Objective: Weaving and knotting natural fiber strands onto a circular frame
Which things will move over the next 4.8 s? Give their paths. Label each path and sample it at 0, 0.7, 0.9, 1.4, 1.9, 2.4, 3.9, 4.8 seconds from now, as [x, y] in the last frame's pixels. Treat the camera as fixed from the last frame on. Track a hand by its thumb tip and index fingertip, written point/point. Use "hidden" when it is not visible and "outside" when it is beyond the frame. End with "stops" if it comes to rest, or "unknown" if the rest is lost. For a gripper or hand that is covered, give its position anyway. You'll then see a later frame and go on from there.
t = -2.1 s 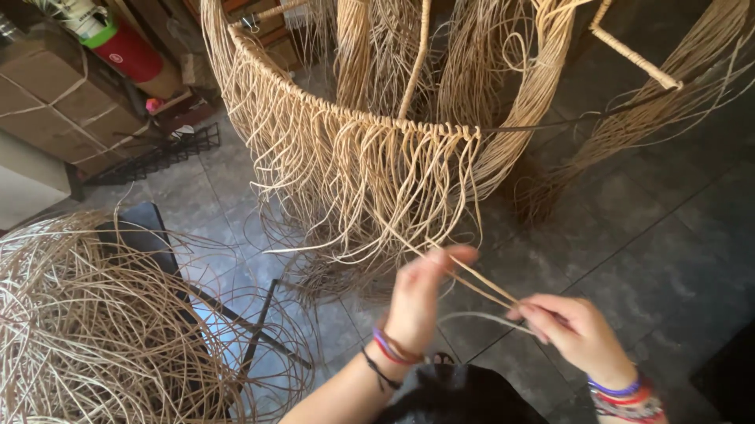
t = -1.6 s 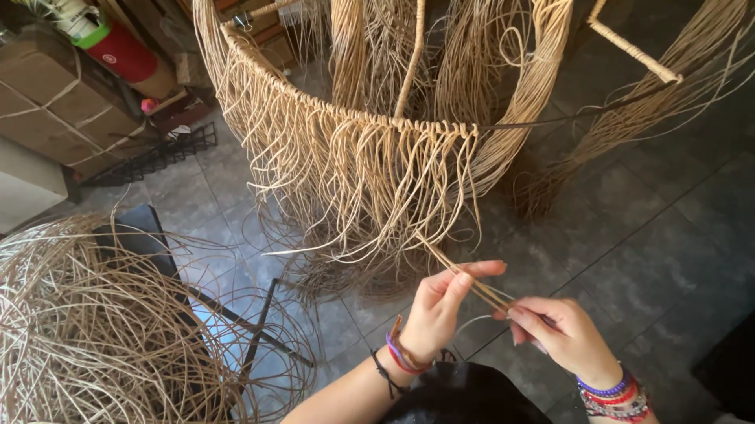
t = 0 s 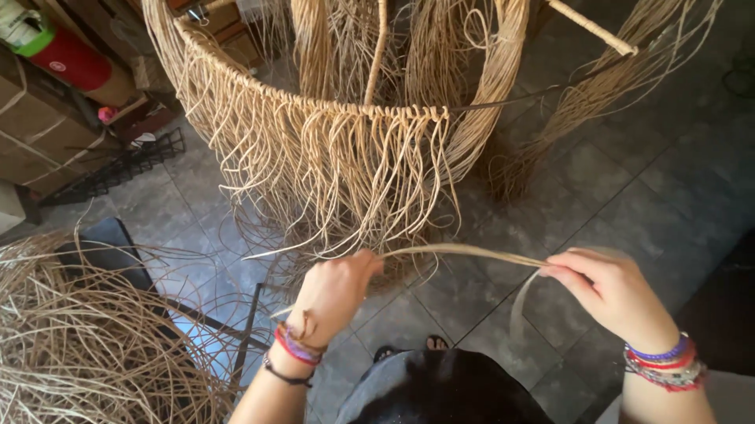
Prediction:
tan fiber strand: [460, 250] [464, 268] [488, 254] [518, 200] [507, 190] [517, 163] [572, 106] [548, 128]
left hand: [379, 272]/[378, 273] [423, 306]/[422, 258] [477, 266]/[470, 262] [525, 213]/[518, 204] [458, 209]/[452, 206] [475, 202]/[471, 195] [568, 90]/[550, 90] [546, 176]/[531, 154]
right hand: [550, 275]/[540, 269] [508, 273]/[504, 270] [500, 252]/[502, 254] [528, 199]/[521, 201] [568, 169]/[561, 185] [573, 139]/[576, 142] [569, 119]/[568, 112] [558, 135]/[549, 134]

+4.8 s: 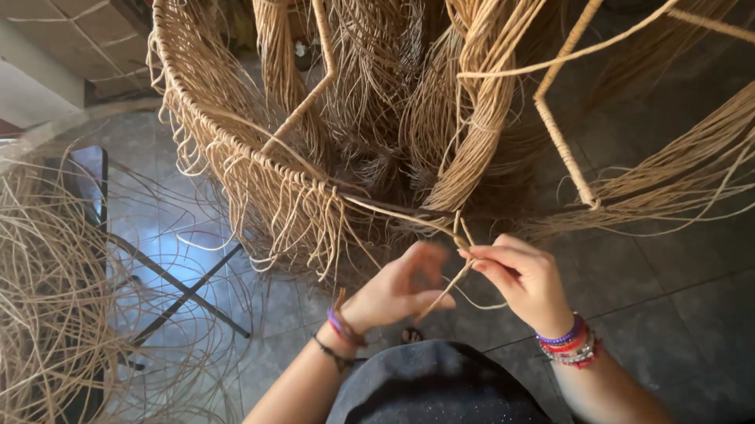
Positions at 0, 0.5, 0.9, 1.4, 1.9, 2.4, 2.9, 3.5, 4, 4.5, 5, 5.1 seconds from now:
tan fiber strand: [465, 247] [470, 250] [466, 250] [463, 246] [459, 250] [451, 248] [431, 255] [423, 231] [421, 225] [414, 234] [403, 240] [398, 243]
left hand: [445, 297]/[445, 264] [468, 292]/[467, 305] [456, 300]/[450, 301] [466, 285]/[467, 281] [450, 295]/[444, 294] [423, 285]/[416, 290] [396, 231]/[422, 255] [355, 156]/[365, 199] [336, 132]/[353, 171] [385, 282]/[395, 314] [365, 275]/[356, 308] [364, 282]/[358, 315]
right hand: [470, 260]/[464, 254] [480, 256]/[471, 250] [474, 255]/[466, 246] [468, 257]/[459, 246] [466, 256]/[457, 244] [455, 261]/[446, 251] [444, 277]/[451, 256] [443, 263]/[428, 254] [445, 265]/[433, 252] [419, 292]/[411, 274] [432, 222]/[431, 209] [428, 225]/[429, 214]

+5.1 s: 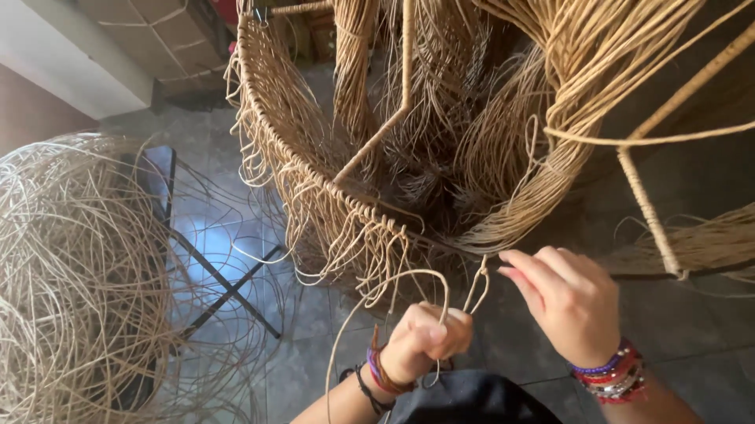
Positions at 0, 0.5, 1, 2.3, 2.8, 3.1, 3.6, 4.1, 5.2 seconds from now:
tan fiber strand: [478, 286] [414, 237] hidden hidden hidden hidden hidden hidden hidden
tan fiber strand: hidden hidden hidden hidden [44, 266] [4, 298] [88, 285] [104, 262] [148, 268]
left hand: [443, 326]/[427, 355] [408, 273]/[408, 270] [303, 327]/[324, 315] outside outside [13, 300]/[52, 276] [105, 301]/[106, 306] [73, 273]/[98, 254] [101, 258]/[123, 254]
right hand: [503, 266]/[506, 254] [508, 258]/[506, 240] [352, 335]/[332, 293] [46, 308]/[12, 287] [47, 267]/[58, 264] [7, 296]/[22, 291] [76, 280]/[80, 269] [125, 268]/[136, 283] [182, 266]/[191, 283]

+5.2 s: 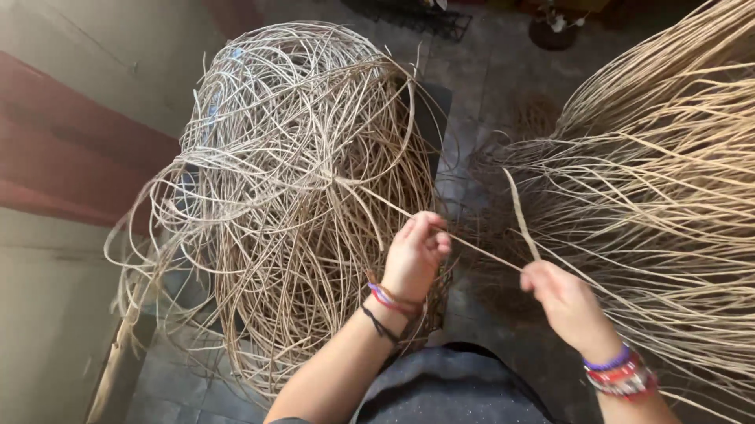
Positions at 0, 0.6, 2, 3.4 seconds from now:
tan fiber strand: [484, 252] [487, 264] [476, 252] [464, 261]
left hand: [439, 221]/[453, 222] [468, 256]/[477, 261] [462, 241]/[471, 238] [420, 239]/[430, 241]
right hand: [531, 270]/[521, 286] [512, 267]/[496, 265] [496, 264]/[480, 273] [504, 280]/[501, 291]

